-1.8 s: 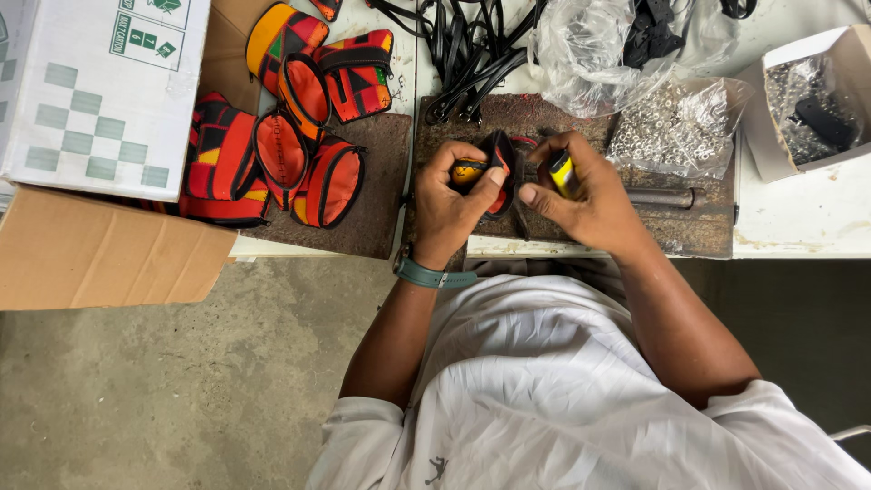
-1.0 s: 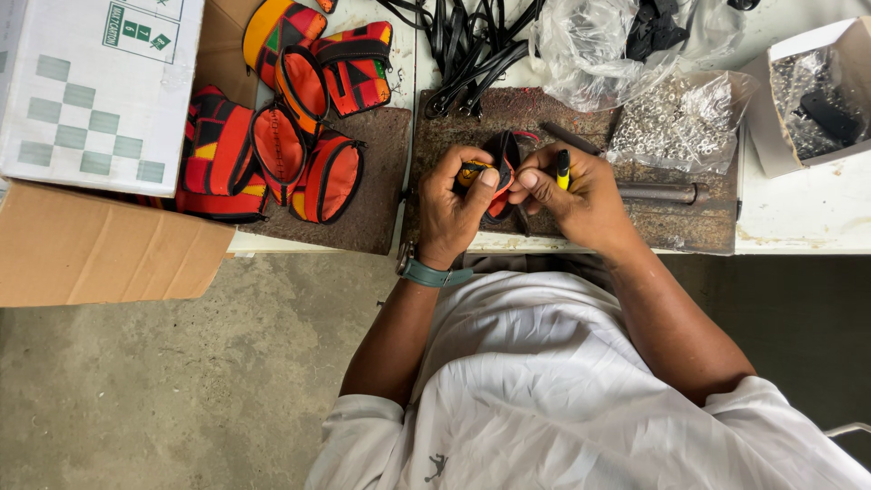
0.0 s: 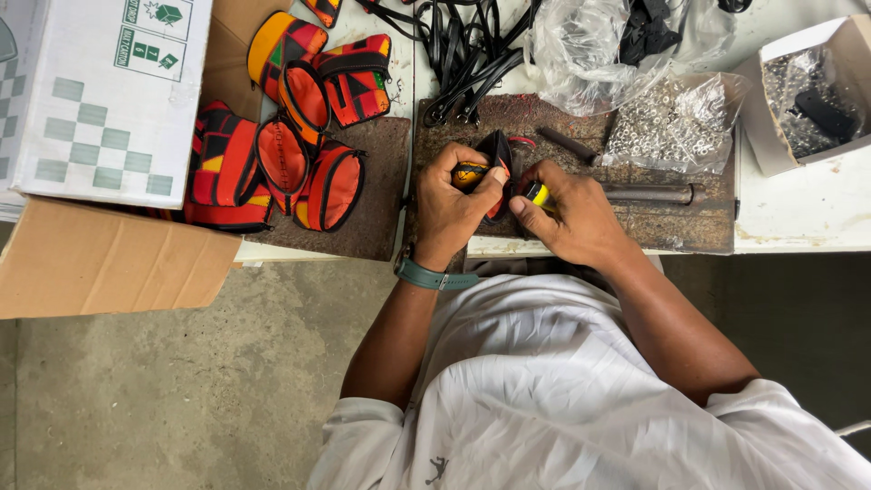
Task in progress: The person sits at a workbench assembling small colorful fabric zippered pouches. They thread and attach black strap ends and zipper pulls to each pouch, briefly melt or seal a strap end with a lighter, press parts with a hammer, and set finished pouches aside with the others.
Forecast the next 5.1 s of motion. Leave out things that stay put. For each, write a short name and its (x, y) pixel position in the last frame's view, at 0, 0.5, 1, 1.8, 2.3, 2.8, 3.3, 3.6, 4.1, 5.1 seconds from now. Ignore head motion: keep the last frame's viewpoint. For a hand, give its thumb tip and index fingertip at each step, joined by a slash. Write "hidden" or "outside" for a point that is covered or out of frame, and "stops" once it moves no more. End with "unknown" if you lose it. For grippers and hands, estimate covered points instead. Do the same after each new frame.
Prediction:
yellow lighter: (535, 193) (535, 192) (547, 186) (550, 189) (547, 191) (546, 190) (546, 190) (544, 191) (543, 192) (531, 211)
left hand: (501, 171)/(486, 171) (509, 170)/(495, 173) (510, 162)/(505, 166) (520, 171)/(506, 172) (513, 171)/(501, 174) (512, 169)/(500, 172) (508, 169)/(498, 170) (511, 170)/(499, 173) (510, 172)/(498, 175) (493, 190)/(483, 186)
right hand: (513, 206)/(529, 188) (523, 201)/(535, 170) (533, 194)/(547, 161) (536, 202)/(545, 148) (532, 203)/(539, 148) (534, 204)/(538, 151) (530, 205)/(537, 146) (534, 205)/(534, 147) (528, 205)/(532, 148) (508, 224)/(512, 147)

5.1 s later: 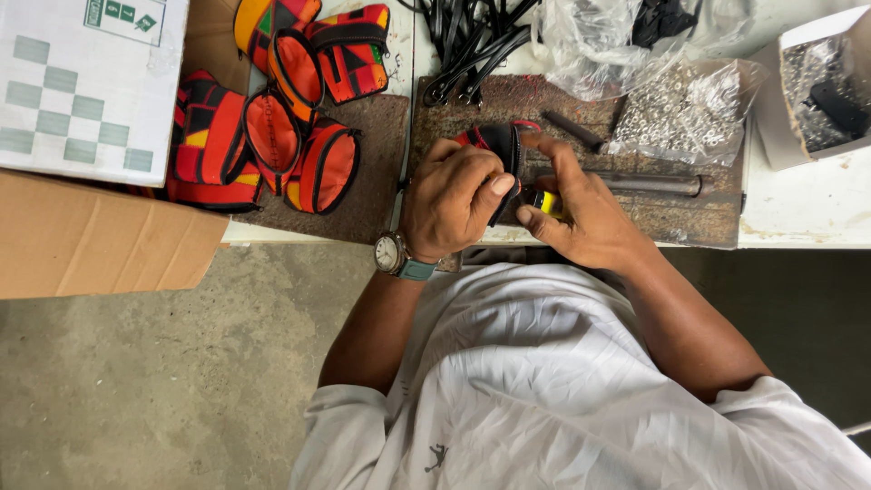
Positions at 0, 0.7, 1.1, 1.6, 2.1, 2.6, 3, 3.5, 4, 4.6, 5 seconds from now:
colorful zippered fabric pouch: (493, 152) (476, 158) (478, 160) (481, 161) (481, 160) (482, 162) (481, 162) (472, 176) (485, 183) (498, 188) (491, 180)
yellow lighter: (544, 201) (525, 210) (527, 209) (526, 211) (526, 210) (524, 212) (523, 210) (593, 132) (585, 168) (572, 189) (621, 112)
short dark metal punch rod: (572, 129) (572, 129) (572, 129) (572, 129) (572, 129) (572, 129) (572, 129) (564, 130) (529, 152) (541, 169) (590, 84)
left hand: (507, 177)/(496, 174) (494, 196)/(484, 183) (494, 197)/(484, 184) (498, 200)/(486, 185) (498, 198)/(488, 185) (499, 200)/(487, 185) (498, 200)/(488, 187) (465, 173)/(463, 176) (457, 156)/(469, 161) (478, 168)/(482, 169) (458, 160)/(470, 165)
right hand: (520, 215)/(528, 132) (516, 225)/(512, 133) (516, 225)/(510, 132) (516, 226)/(513, 133) (513, 223)/(510, 132) (515, 226)/(512, 134) (516, 225)/(512, 133) (569, 168)/(598, 122) (526, 177)/(543, 156) (525, 198)/(545, 172) (589, 133)/(605, 119)

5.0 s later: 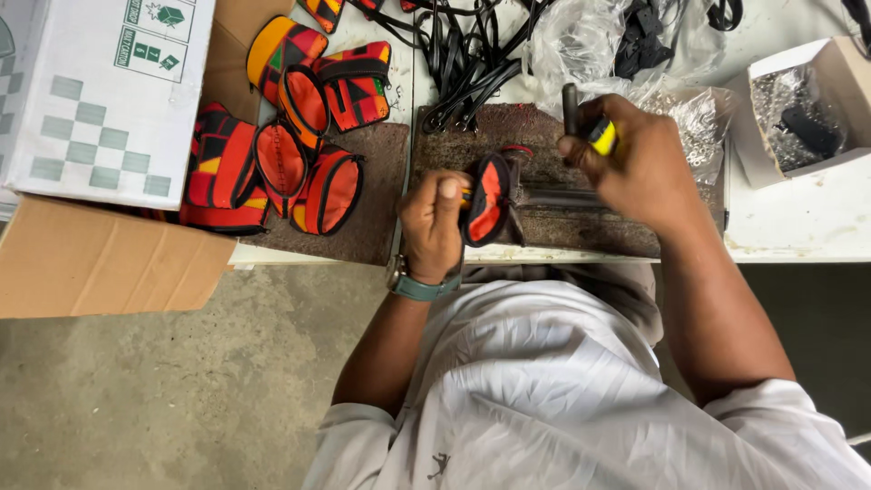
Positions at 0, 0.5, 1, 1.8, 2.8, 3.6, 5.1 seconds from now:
colorful zippered fabric pouch: (483, 199) (472, 190) (480, 179) (531, 201) (549, 157) (562, 190) (518, 163)
yellow lighter: (602, 136) (561, 148) (565, 266) (634, 190) (682, 163) (659, 177) (610, 212)
short dark metal punch rod: (570, 112) (538, 145) (547, 151) stops
left hand: (452, 181)/(464, 185) (433, 172)/(450, 174) (481, 198)/(477, 191) (474, 179)/(508, 145) (541, 189)/(530, 165) (552, 191)/(556, 166) (478, 146)/(487, 122)
right hand: (573, 155)/(587, 142) (551, 162)/(570, 140) (538, 245)/(515, 207) (583, 197)/(584, 177) (676, 169)/(623, 124) (594, 176)/(605, 153) (549, 239)/(557, 176)

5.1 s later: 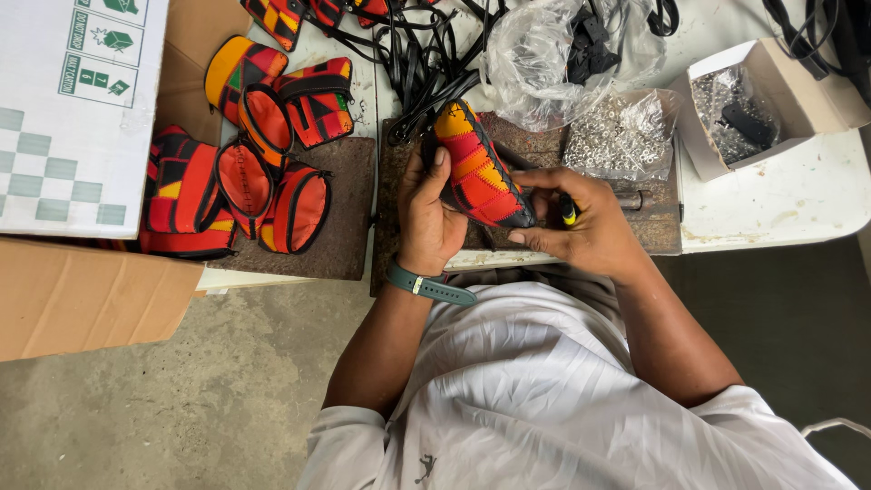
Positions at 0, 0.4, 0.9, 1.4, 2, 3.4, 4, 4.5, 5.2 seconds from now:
colorful zippered fabric pouch: (479, 170) (495, 207) (533, 244) (586, 212) (743, 219) (394, 207) (431, 198) (416, 203) (440, 192)
yellow lighter: (569, 212) (615, 193) (633, 190) (671, 165) outside hidden hidden hidden hidden
left hand: (439, 156)/(446, 132) (486, 239)/(490, 186) (518, 270)/(532, 252) (563, 248)/(588, 246) (697, 252)/(734, 256) (385, 188)/(361, 175) (419, 180)/(398, 166) (402, 185)/(388, 170) (428, 162)/(421, 157)
right hand: (514, 242)/(517, 181) (549, 198)/(569, 172) (574, 202)/(581, 168) (680, 168)/(660, 123) outside (445, 246)/(443, 214) (677, 122)/(676, 117) (615, 124)/(622, 123) (537, 167)/(543, 159)

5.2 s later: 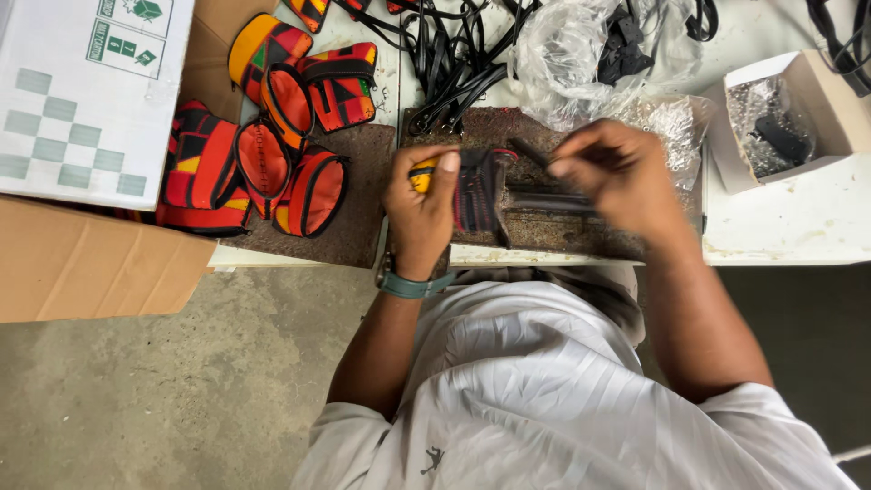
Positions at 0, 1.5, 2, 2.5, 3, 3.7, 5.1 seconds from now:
colorful zippered fabric pouch: (460, 188) (446, 180) (465, 212) (468, 207) (449, 215) (451, 210) (487, 223)
left hand: (451, 156)/(444, 151) (420, 157)/(411, 144) (456, 187)/(442, 167) (479, 193)/(460, 173) (454, 204)/(432, 186) (453, 201)/(430, 184) (461, 204)/(463, 182)
right hand: (560, 169)/(567, 161) (613, 163)/(593, 141) (645, 131)/(654, 128) (671, 122)/(679, 127) (592, 156)/(589, 160) (472, 193)/(499, 173) (502, 192)/(505, 162)

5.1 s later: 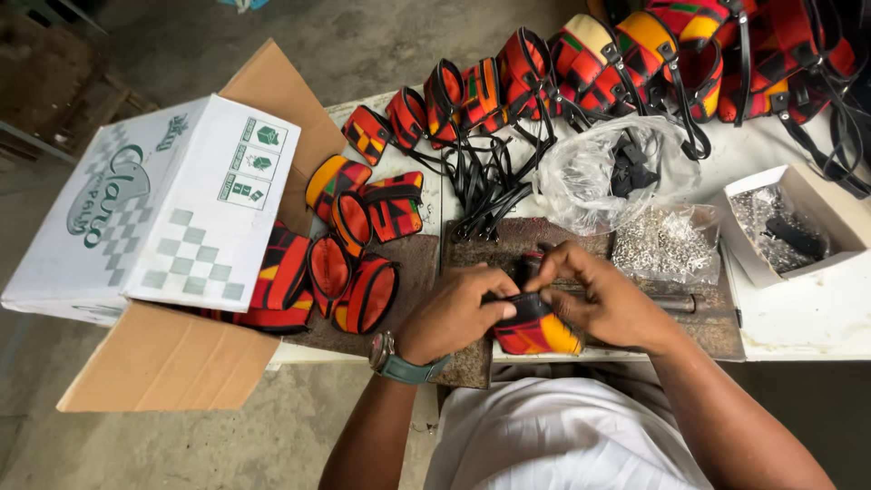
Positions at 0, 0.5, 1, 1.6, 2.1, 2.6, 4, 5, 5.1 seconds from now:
colorful zippered fabric pouch: (533, 324) (521, 318) (502, 312) (471, 300) (484, 294) (501, 290) stops
black wrist strap: hidden hidden hidden hidden hidden hidden (506, 175) (568, 294) (557, 300)
small black leather tab: hidden hidden hidden hidden hidden hidden (604, 215) (596, 281) (598, 277)
left hand: (508, 307)/(509, 288) (504, 327)/(512, 302) (494, 318)/(497, 321) (456, 296)/(466, 292) (482, 326)/(477, 332) (441, 297)/(430, 283) (522, 176)/(506, 179) (581, 302)/(578, 283) (586, 288)/(591, 270)
right hand: (544, 295)/(545, 269) (538, 332)/(538, 299) (525, 327)/(531, 302) (627, 231)/(631, 229) (641, 203)/(644, 200) (659, 165)/(662, 158) (566, 226)/(578, 210) (609, 286)/(602, 275) (612, 281)/(604, 243)

